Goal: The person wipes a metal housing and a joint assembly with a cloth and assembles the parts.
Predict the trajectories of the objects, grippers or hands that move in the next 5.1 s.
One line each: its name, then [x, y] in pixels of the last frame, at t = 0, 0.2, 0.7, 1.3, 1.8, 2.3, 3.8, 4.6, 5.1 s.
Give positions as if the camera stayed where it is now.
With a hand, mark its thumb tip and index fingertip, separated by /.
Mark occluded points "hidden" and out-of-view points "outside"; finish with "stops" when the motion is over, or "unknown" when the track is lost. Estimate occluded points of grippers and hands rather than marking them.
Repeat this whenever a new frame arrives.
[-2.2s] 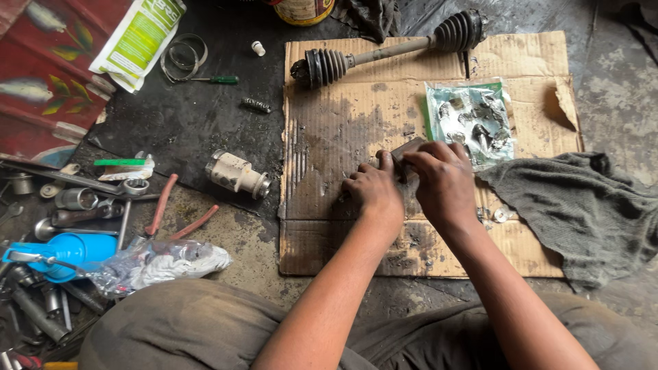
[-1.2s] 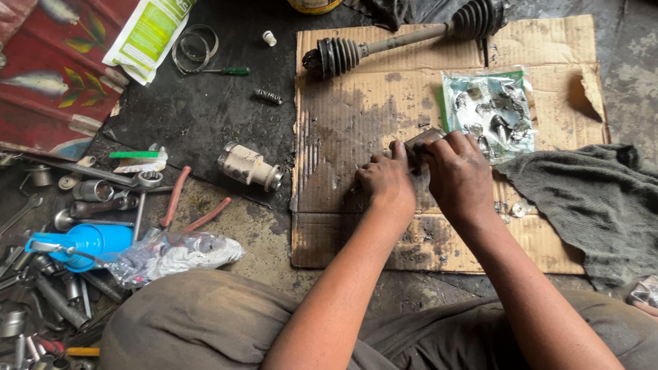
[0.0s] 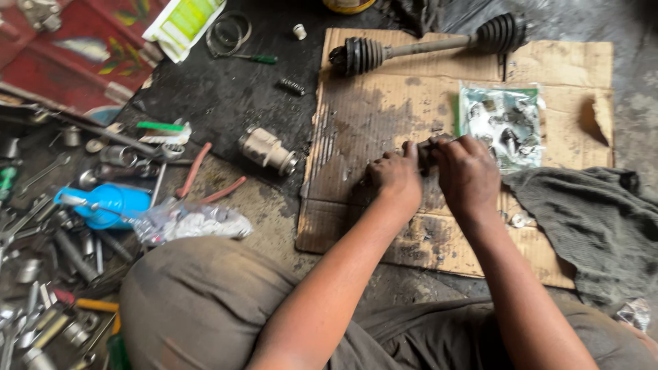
folded dark sandpaper piece: hidden hidden hidden hidden hidden hidden hidden [477, 158] [456, 162]
left hand: [410, 179]/[406, 136] [410, 193]/[409, 140] [415, 181]/[408, 138] [417, 181]/[407, 140] [420, 180]/[410, 137] [420, 176]/[411, 139] [413, 181]/[410, 139] [414, 179]/[412, 138] [421, 180]/[413, 141]
right hand: [437, 150]/[442, 146] [434, 154]/[441, 154] [458, 145]/[462, 147] [449, 150]/[453, 147] [449, 150]/[454, 150] [448, 149]/[452, 145] [441, 149]/[442, 150] [470, 163]/[487, 145] [444, 157]/[443, 151]

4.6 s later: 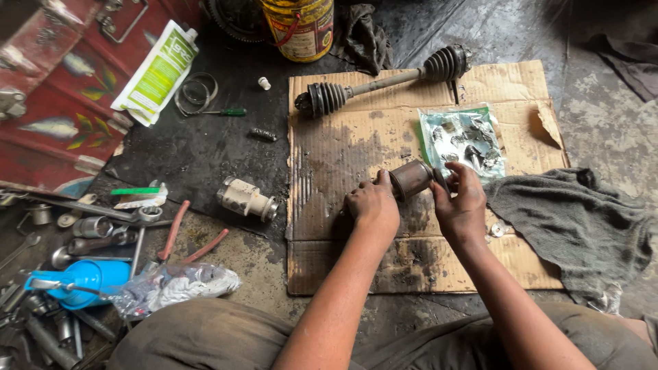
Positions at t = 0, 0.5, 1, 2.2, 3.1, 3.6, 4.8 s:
folded dark sandpaper piece: [440, 180] [421, 186] [400, 193] hidden hidden [426, 193] hidden
left hand: [386, 207]/[378, 167] [393, 206]/[379, 170] [391, 212]/[379, 172] [387, 204]/[375, 165] [378, 206]/[373, 170] [375, 201]/[373, 172] [372, 206]/[368, 170]
right hand: [434, 186]/[446, 167] [409, 183]/[408, 178] [413, 195]/[413, 195] [409, 187]/[408, 181] unknown

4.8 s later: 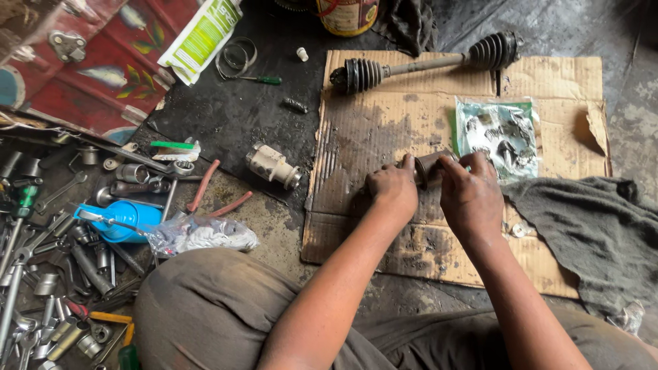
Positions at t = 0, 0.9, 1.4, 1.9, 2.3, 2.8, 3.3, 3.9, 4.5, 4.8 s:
right hand: [444, 174]/[441, 160] [451, 175]/[447, 162] [450, 171]/[447, 162] [451, 172]/[447, 164] [450, 173]/[449, 166] [453, 170]/[462, 174] [453, 166]/[464, 170] stops

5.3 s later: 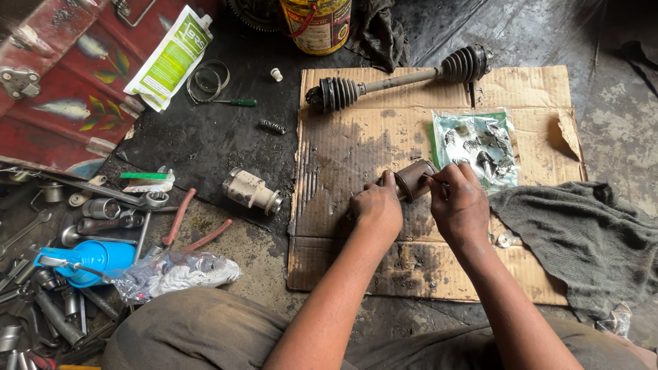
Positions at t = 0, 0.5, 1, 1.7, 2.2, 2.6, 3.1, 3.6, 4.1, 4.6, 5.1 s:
folded dark sandpaper piece: [432, 179] [428, 176] [429, 179] hidden hidden [416, 185] [419, 197] [420, 195] [418, 186] [459, 172] [454, 166]
red-handled pliers: [186, 233] [186, 233] [186, 233] [186, 233] [186, 233] [186, 233] [217, 257] [179, 212] [196, 202] stops
left hand: [388, 211]/[383, 168] [388, 213]/[383, 169] [390, 213]/[384, 171] [393, 212]/[385, 171] [390, 200]/[385, 168] [307, 177]/[274, 139] [199, 221]/[187, 204] [163, 174]/[146, 150] [339, 217]/[324, 181] [409, 207]/[383, 165] [407, 214]/[394, 175]
right hand: [429, 181]/[438, 183] [426, 180]/[434, 178] [427, 179]/[433, 175] [427, 174]/[432, 174] [413, 182]/[418, 184] [413, 185]/[419, 186] [413, 198]/[417, 196] [414, 196]/[416, 193] [415, 190]/[417, 184] [456, 162]/[458, 157] [452, 165]/[453, 159]

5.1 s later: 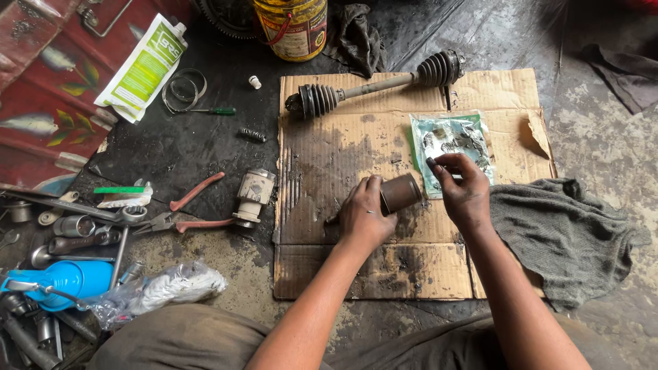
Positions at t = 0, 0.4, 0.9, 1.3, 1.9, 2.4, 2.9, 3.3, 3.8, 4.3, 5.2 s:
dark metal joint housing with shaft: [390, 197] [390, 202] [385, 198] [392, 201] [391, 201] [390, 202] [391, 201] [393, 204] [390, 202] [385, 197] [383, 184]
folded dark sandpaper piece: [437, 170] [429, 175] [402, 198] hidden hidden hidden hidden hidden [411, 195] [480, 167] [382, 189]
left hand: [393, 218]/[379, 180] [374, 221]/[385, 177] [383, 220]/[382, 174] [381, 222]/[388, 175] [384, 220]/[382, 176] [387, 218]/[381, 178] [382, 213]/[383, 179] [383, 222]/[386, 180] [384, 221]/[381, 172] [403, 212]/[367, 176] [352, 164]/[386, 188]
right hand: [435, 169]/[436, 163] [430, 176]/[427, 172] [410, 200]/[405, 198] [406, 193]/[402, 192] [408, 182]/[401, 190] [413, 185]/[404, 188] [415, 188]/[405, 195] [408, 194]/[401, 202] [410, 189]/[405, 197] [481, 166]/[480, 163] [395, 189]/[392, 188]

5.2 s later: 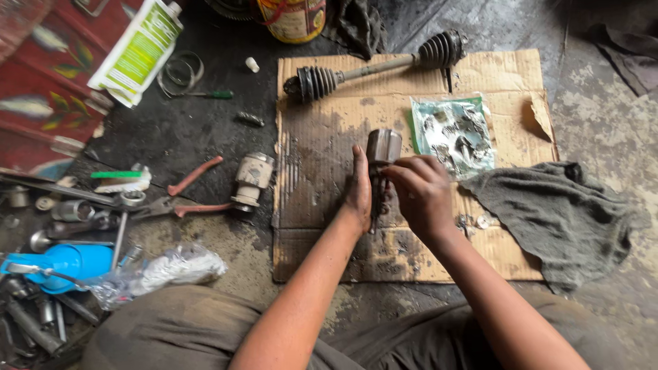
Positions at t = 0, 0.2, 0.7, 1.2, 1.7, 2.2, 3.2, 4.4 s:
dark metal joint housing with shaft: [381, 160] [366, 163] [379, 159] [368, 168] [384, 198] stops
folded dark sandpaper piece: [382, 171] [399, 164] [392, 169] [448, 193] [410, 245] stops
clear plastic bag of white rags: [161, 274] [161, 274] [161, 274] [161, 274] [161, 274] [244, 221] [484, 214] [508, 217]
left hand: [353, 147]/[388, 171] [347, 144]/[377, 171] [349, 154]/[372, 155] [349, 146]/[353, 160] [319, 171]/[297, 162] [246, 187]/[246, 176] [392, 146]/[401, 135] [432, 225]/[421, 224]
right hand: [396, 171]/[393, 170] [401, 165]/[396, 165] [402, 168]/[396, 166] [441, 180]/[437, 176] [407, 213]/[410, 209] [413, 195]/[415, 191] [467, 133]/[450, 159] [506, 111]/[454, 131]

